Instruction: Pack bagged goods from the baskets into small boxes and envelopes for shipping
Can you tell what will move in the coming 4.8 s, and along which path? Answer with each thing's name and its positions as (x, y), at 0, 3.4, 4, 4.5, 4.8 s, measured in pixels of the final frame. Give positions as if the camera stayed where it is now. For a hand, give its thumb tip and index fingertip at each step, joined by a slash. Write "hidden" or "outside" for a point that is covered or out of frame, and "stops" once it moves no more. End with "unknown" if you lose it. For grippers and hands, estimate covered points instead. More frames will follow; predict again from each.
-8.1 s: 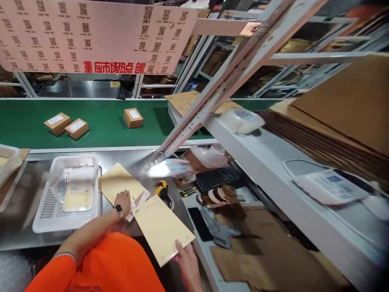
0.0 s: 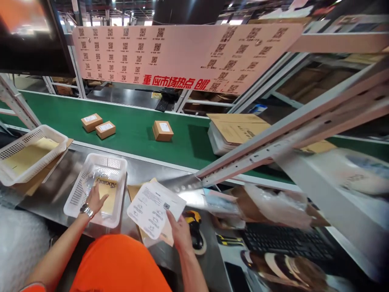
white printed card packet: (156, 209) (152, 219) (149, 216) (151, 221) (150, 220)
right hand: (167, 209)/(166, 208) (157, 215)/(160, 214) (154, 214)/(157, 212) (156, 218)/(159, 217) (156, 218)/(158, 216)

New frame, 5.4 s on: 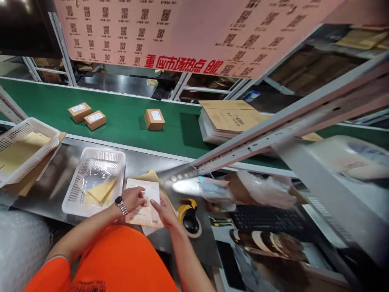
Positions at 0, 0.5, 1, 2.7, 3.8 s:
small yellow product packets: (101, 191) (101, 191) (101, 186) (143, 202) (135, 212)
clear plastic bag: (96, 182) (97, 183) (96, 186) (88, 178) (88, 178)
left hand: (144, 200)/(145, 190) (90, 196)/(91, 192) (95, 181)/(94, 186) unknown
right hand: (150, 199)/(149, 193) (156, 199)/(159, 198) (142, 202)/(142, 196) (150, 200)/(147, 198) (140, 209)/(138, 211)

